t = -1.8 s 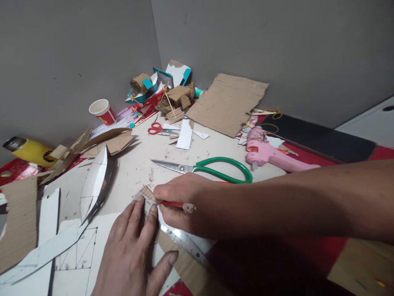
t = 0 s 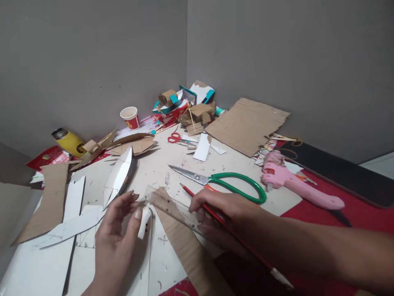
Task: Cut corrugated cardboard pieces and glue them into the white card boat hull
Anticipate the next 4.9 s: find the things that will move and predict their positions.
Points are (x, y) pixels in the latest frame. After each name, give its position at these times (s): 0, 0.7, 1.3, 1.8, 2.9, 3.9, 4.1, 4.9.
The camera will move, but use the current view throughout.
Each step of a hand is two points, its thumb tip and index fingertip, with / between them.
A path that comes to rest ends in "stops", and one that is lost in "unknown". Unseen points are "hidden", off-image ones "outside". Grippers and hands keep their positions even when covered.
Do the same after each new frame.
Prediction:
corrugated cardboard strip: (188, 247) (188, 247) (188, 247) (188, 239) (191, 253) (186, 238) stops
red pencil: hidden (208, 205) (199, 206) (196, 241) (207, 212) (189, 225) (190, 225) (191, 229)
clear plastic ruler: hidden (155, 253) (177, 249) (174, 238) (173, 204) (159, 247) (159, 247) (161, 251)
left hand: (140, 210)/(133, 196) (150, 213)/(142, 197) (165, 213)/(139, 193) (167, 212)/(140, 194) (158, 192)/(153, 192) (154, 214)/(138, 193) (155, 213)/(136, 192) (152, 219)/(153, 195)

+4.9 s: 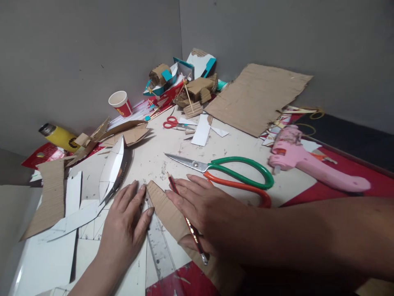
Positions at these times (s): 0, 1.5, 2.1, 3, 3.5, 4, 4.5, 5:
corrugated cardboard strip: (182, 232) (183, 231) (187, 239) stops
red pencil: (188, 220) (189, 221) (212, 221) (165, 185) stops
right hand: (180, 240)/(165, 194) (183, 242)/(163, 195) (186, 212)/(163, 197) (150, 185)/(153, 188) (152, 185)/(153, 188) (152, 186)/(153, 189) (152, 186)/(151, 190) (153, 187)/(150, 191)

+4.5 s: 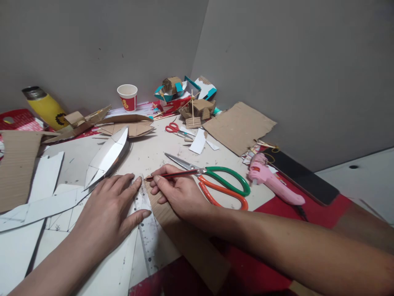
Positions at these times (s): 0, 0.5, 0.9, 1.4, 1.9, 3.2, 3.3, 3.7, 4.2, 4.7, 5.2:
corrugated cardboard strip: (183, 233) (183, 233) (183, 233) (183, 233) (183, 233) (182, 235) (170, 241) (142, 257) (137, 245) (120, 275) outside
red pencil: (175, 174) (175, 175) (176, 176) (177, 176) (175, 177) (187, 179) (206, 188) (177, 197) (144, 247) stops
clear plastic ruler: (148, 233) (149, 233) (149, 233) (148, 233) (148, 234) (153, 245) (153, 245) hidden hidden hidden hidden
large green and orange scissors: (206, 177) (206, 177) (206, 177) (206, 177) (206, 177) (206, 177) (206, 177) (206, 177) (202, 177) (213, 179) (186, 200)
left hand: (146, 209)/(142, 182) (145, 209)/(141, 182) (145, 209)/(142, 181) (146, 208)/(142, 181) (146, 209)/(142, 182) (128, 203)/(128, 183) (138, 209)/(140, 193) (131, 220)/(148, 202) (125, 207)/(139, 196) (107, 225)/(130, 193) (50, 245)/(95, 190)
right hand: (155, 177)/(153, 180) (155, 178)/(152, 182) (156, 181)/(157, 187) (156, 184)/(159, 192) (158, 192)/(160, 194) (160, 175)/(159, 167) (159, 172)/(160, 163) (167, 175)/(155, 163) (220, 191)/(213, 189) (218, 203)/(216, 197) (193, 251)/(182, 218)

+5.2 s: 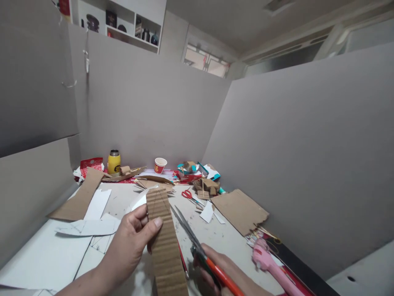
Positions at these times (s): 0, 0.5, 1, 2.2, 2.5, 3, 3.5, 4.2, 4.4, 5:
corrugated cardboard strip: (165, 245) (168, 249) (166, 252) (169, 263) (170, 264) (172, 268) (176, 270) (160, 288) (150, 203) (139, 193)
large green and orange scissors: (202, 254) (194, 258) (194, 265) (193, 271) (195, 275) (195, 276) (197, 278) (194, 221) (220, 205) (211, 228)
left hand: (166, 220)/(170, 210) (167, 221)/(170, 207) (167, 217)/(172, 209) (169, 220)/(177, 226) (171, 224)/(179, 230) (168, 220)/(166, 240) (172, 225)/(168, 246) (179, 232)/(179, 214) (169, 222)/(171, 213) (168, 217)/(167, 224)
right hand: (208, 289)/(198, 272) outside/(191, 276) (196, 286)/(188, 285) (192, 287)/(183, 289) (193, 293)/(184, 295) (195, 294)/(180, 290) (196, 294)/outside (181, 246)/(186, 237) (196, 220)/(202, 215) (203, 240)/(199, 246)

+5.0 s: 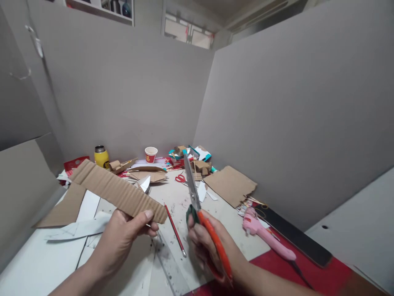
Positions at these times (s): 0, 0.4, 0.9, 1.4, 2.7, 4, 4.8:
corrugated cardboard strip: (119, 192) (105, 185) (109, 188) (112, 189) (113, 199) (128, 201) (133, 194)
large green and orange scissors: (198, 211) (186, 248) (185, 255) (185, 256) (186, 259) (193, 263) (214, 227)
left hand: (154, 209)/(155, 216) (145, 204)/(147, 206) (150, 208)/(153, 210) (151, 209)/(154, 211) (153, 211)/(156, 219) (153, 212)/(158, 210) (150, 207)/(152, 207)
right hand: (191, 224)/(190, 229) (189, 288)/(189, 268) (184, 291)/(189, 272) (189, 282)/(189, 273) (186, 281)/(187, 277) (194, 284)/(197, 282) (215, 232)/(227, 240)

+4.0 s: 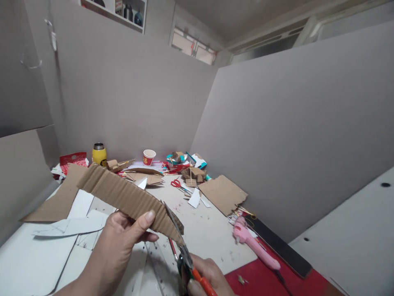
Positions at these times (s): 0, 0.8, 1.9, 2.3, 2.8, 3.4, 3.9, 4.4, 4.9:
corrugated cardboard strip: (129, 198) (134, 193) (156, 207) (156, 212) (160, 218) (158, 214) (160, 214) (154, 199) (149, 177)
large green and orange scissors: (189, 264) (207, 232) (205, 229) stops
left hand: (154, 211)/(158, 210) (150, 206)/(150, 207) (154, 219)/(147, 209) (155, 217)/(145, 205) (158, 242)/(151, 221) (159, 240)/(156, 222) (158, 237)/(159, 238) (130, 194)/(133, 191) (121, 189)/(121, 184)
right hand: (189, 285)/(190, 285) (208, 238)/(219, 245) (183, 210)/(180, 213) (180, 211)/(176, 209) (180, 203)/(177, 202) (168, 192)/(170, 195) (166, 197)/(164, 197) (173, 182)/(173, 181) (169, 172)/(171, 168)

